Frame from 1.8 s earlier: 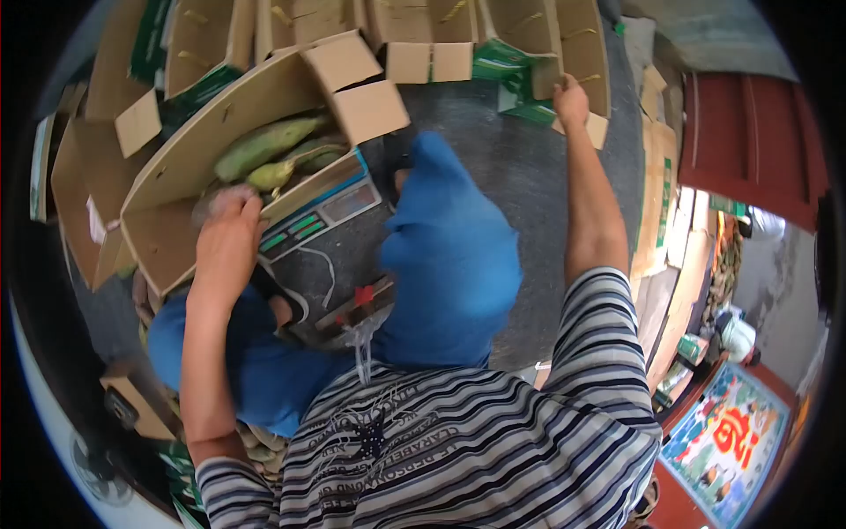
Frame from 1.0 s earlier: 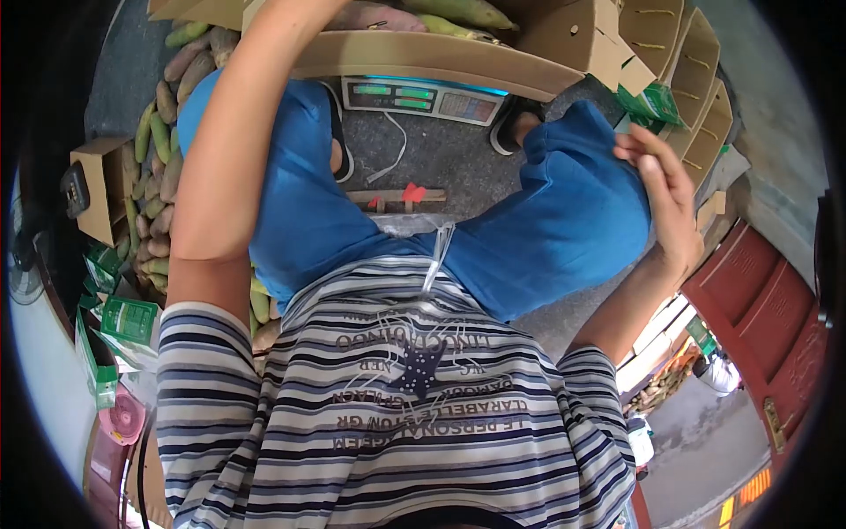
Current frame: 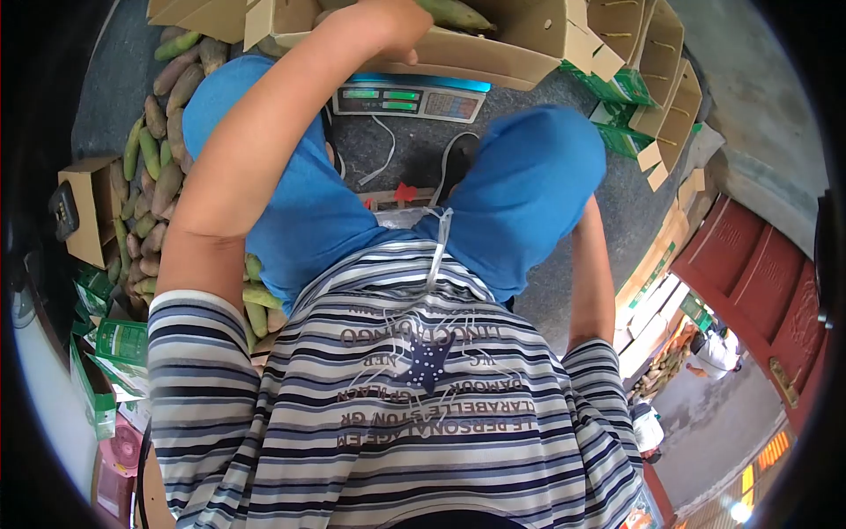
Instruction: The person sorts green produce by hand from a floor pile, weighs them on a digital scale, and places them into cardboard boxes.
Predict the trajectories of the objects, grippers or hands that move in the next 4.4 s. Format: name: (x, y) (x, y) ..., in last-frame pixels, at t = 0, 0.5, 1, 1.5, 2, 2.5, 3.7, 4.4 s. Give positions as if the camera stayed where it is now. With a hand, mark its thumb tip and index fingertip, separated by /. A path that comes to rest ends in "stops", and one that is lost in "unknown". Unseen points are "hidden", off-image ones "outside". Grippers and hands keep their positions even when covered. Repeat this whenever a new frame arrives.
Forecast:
open cardboard box with green print: (430, 42) (421, 18) (418, 10) (590, 208) (563, 305) (571, 300) stops
open cardboard box with yellow handles: (670, 123) (670, 123) (670, 123) (670, 123) (670, 123) (680, 129) (646, 207) outside
left hand: (410, 53)/(413, 28) (390, 48)/(404, 26) (409, 38)/(437, 29) (584, 221)/(589, 213) (512, 25)/(520, 11) (457, 44)/(464, 25) (431, 68)/(431, 50) (427, 92)/(426, 79)
right hand: (559, 146)/(549, 143) (571, 21)/(571, 9) outside (602, 247)/(605, 245) (573, 333)/(575, 337) (650, 134)/(662, 138) (640, 228)/(636, 229) (485, 33)/(487, 22)

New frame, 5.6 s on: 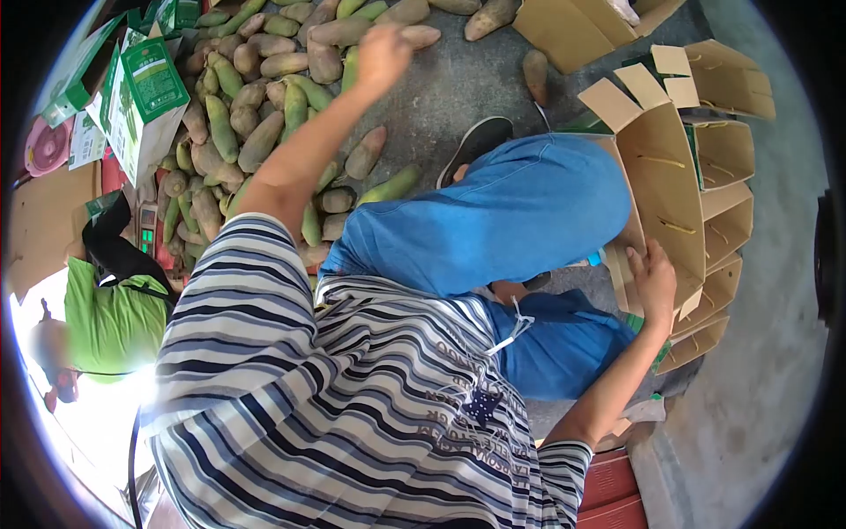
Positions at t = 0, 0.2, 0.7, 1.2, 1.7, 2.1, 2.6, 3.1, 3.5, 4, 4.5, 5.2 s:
open cardboard box with yellow handles: (654, 198) (653, 191) (651, 181) (655, 190) (661, 214) (665, 212) (647, 181) (657, 190) (662, 223) (651, 182) (650, 174) (668, 213)
brownish radish: (260, 140) (260, 140) (270, 127) (334, 66) (716, 212) hidden hidden hidden hidden hidden hidden hidden
green radish: (311, 221) (311, 221) (311, 221) (311, 221) (311, 221) (311, 221) (305, 212) (391, 126) (704, 180) hidden hidden hidden
green radish: hidden (334, 102) (334, 102) (334, 102) (334, 102) (334, 102) (334, 102) (334, 102) (334, 102) (334, 102) (323, 89) (729, 134)
left hand: (402, 46)/(395, 30) (294, 119)/(285, 109) (277, 146)/(257, 131) (342, 104)/(319, 86) (682, 219)/(710, 185) (649, 159)/(663, 137) (313, 191)/(299, 174) (393, 122)/(382, 94) (684, 174)/(688, 120) (355, 89)/(334, 90) (344, 107)/(314, 115) (677, 154)/(688, 92)

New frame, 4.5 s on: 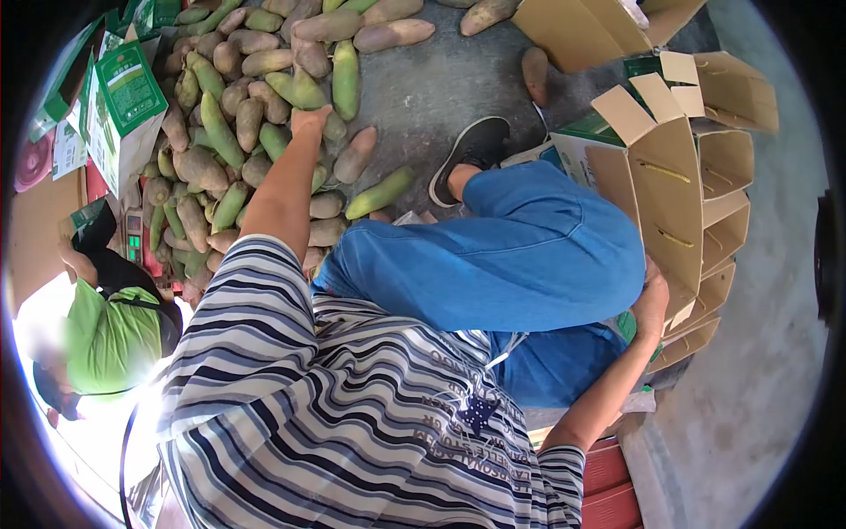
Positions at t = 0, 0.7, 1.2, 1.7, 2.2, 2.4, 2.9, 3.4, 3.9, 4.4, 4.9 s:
open cardboard box with yellow handles: (657, 198) (670, 236) (658, 201) (655, 194) (658, 197) (669, 226) (656, 205) (664, 211) (658, 217) (655, 207) (663, 207)
green radish: (308, 93) (745, 172) (653, 233) hidden hidden hidden hidden hidden hidden hidden hidden
green radish: (345, 81) (345, 81) (345, 81) (349, 74) (494, 58) (708, 177) (662, 257) (662, 257) (662, 257) hidden hidden
green radish: (307, 187) (307, 187) (307, 187) (307, 187) (307, 187) (307, 187) (307, 187) (323, 179) (693, 127) (651, 235) (651, 235)
pinkish radish: (356, 155) (356, 155) (356, 155) (356, 155) (356, 155) (356, 155) (356, 155) (356, 155) (356, 155) (356, 155) (410, 96)
left hand: (331, 108)/(300, 115) (694, 198)/(716, 138) (411, 78)/(400, 59) (366, 99)/(341, 102) (494, 108)/(485, 83) (643, 198)/(674, 138) (351, 158)/(347, 128) (336, 173)/(329, 147) (689, 107)/(665, 16) (380, 147)/(361, 130) (429, 126)/(412, 103)

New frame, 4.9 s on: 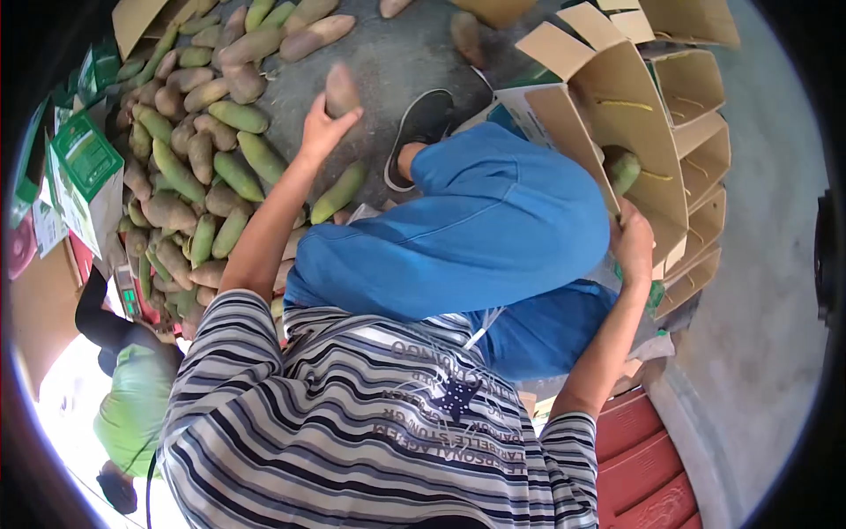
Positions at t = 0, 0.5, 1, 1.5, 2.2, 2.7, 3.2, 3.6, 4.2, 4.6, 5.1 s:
open cardboard box with yellow handles: (624, 139) (639, 178) (616, 139) (625, 148) (637, 176) (640, 227) (640, 227) (640, 227) (639, 202) (656, 213) (628, 190)
pinkish radish: (341, 91) (655, 154) (598, 138) stops
green radish: (262, 159) (262, 159) (254, 149) (306, 128) (649, 182) hidden hidden hidden hidden hidden hidden
left hand: (361, 115)/(342, 98) (636, 150)/(669, 110) (276, 148)/(250, 162) (309, 117)/(314, 127) (656, 146)/(695, 124) (670, 210)/(684, 191) (588, 181)/(607, 163) (573, 168)/(583, 135) (579, 170)/(592, 156) (579, 164)/(589, 154) (597, 187)/(605, 180)
right hand: (608, 213)/(612, 199) (603, 213)/(609, 196) (606, 211)/(610, 194) (610, 216)/(613, 199) (608, 214)/(608, 203) (636, 217)/(644, 214) (666, 238)/(668, 237) (663, 238)/(664, 238) (665, 230)/(668, 226) (699, 229)/(705, 225) (660, 181)/(659, 174)

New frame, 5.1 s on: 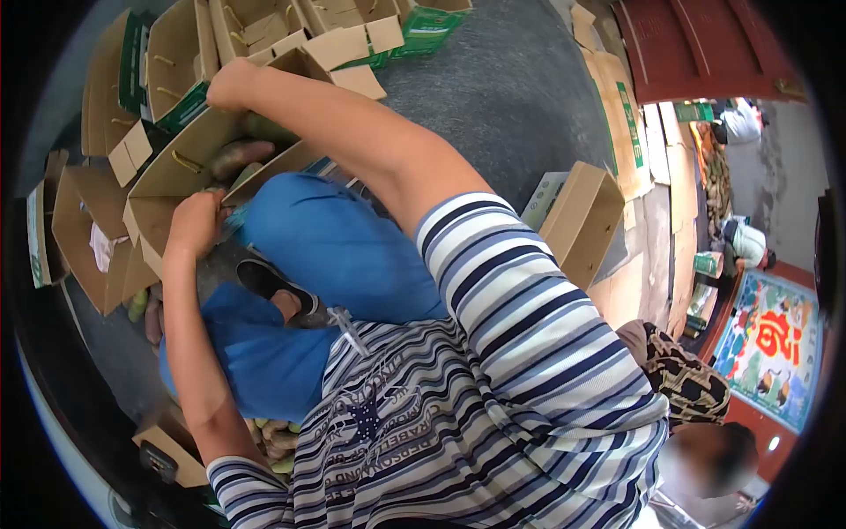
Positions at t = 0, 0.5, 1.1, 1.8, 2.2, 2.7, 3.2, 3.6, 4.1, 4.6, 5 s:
open cardboard box with green print: (575, 218) (575, 218) (575, 218) (590, 230) (595, 249) (546, 262) stops
open cardboard box with yellow handles: (238, 152) (462, 140) (549, 155) (545, 151) (545, 151) (547, 151) (556, 176) (548, 175) stops
open cardboard box with tucked flaps: (430, 22) (430, 22) (430, 22) (430, 22) (430, 22) (430, 22) (430, 22) (430, 22) (435, 9) (441, 81) (436, 97)
left hand: (226, 213)/(222, 201) (437, 161)/(435, 162) (374, 119)/(386, 96) (242, 162)/(243, 146) (252, 166)/(251, 151) (249, 173)/(246, 160) (252, 174)/(249, 156) (246, 188)/(240, 170) (238, 193)/(230, 174) (238, 197)/(232, 178) (218, 195)/(209, 178)
right hand: (230, 102)/(230, 99) (515, 131)/(516, 127) (581, 177)/(583, 186) (593, 188)/(589, 198) (607, 217)/(606, 226) (580, 165)/(587, 171) (589, 192)/(595, 197) (465, 24)/(466, 10) (440, 66)/(442, 69) (457, 130)/(454, 105) (449, 121)/(450, 112)

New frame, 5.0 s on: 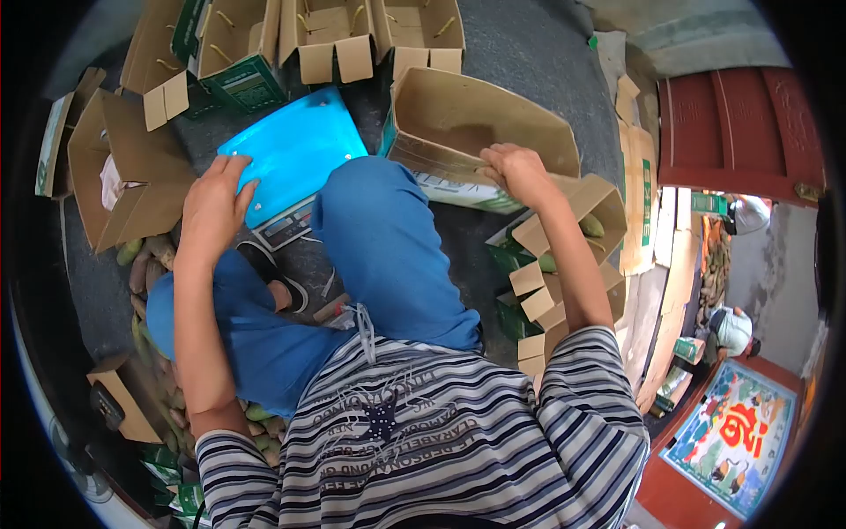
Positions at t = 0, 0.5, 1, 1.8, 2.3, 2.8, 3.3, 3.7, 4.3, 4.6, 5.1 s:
open cardboard box with tucked flaps: (478, 143) (296, 112) (240, 163) (209, 183) (214, 175) (191, 249) (210, 205) (217, 183) (212, 177) (218, 178) (217, 186)
green radish: hidden hidden hidden hidden hidden (279, 355) (279, 355) (274, 349) (183, 163) hidden hidden
left hand: (249, 180)/(244, 160) (161, 141)/(144, 124) (199, 155)/(184, 135) (220, 142)/(202, 128) (242, 136)/(228, 118) (159, 313)/(151, 303) (299, 361)/(288, 359) (294, 342)/(283, 344) (209, 186)/(178, 168) (234, 182)/(224, 170) (190, 308)/(173, 302)
right hand: (486, 171)/(489, 162) (297, 165)/(296, 159) (283, 186)/(275, 172) (195, 334)/(178, 325) (238, 506)/(219, 501) (189, 217)/(179, 199) (264, 203)/(242, 193) (272, 195)/(264, 187) stops

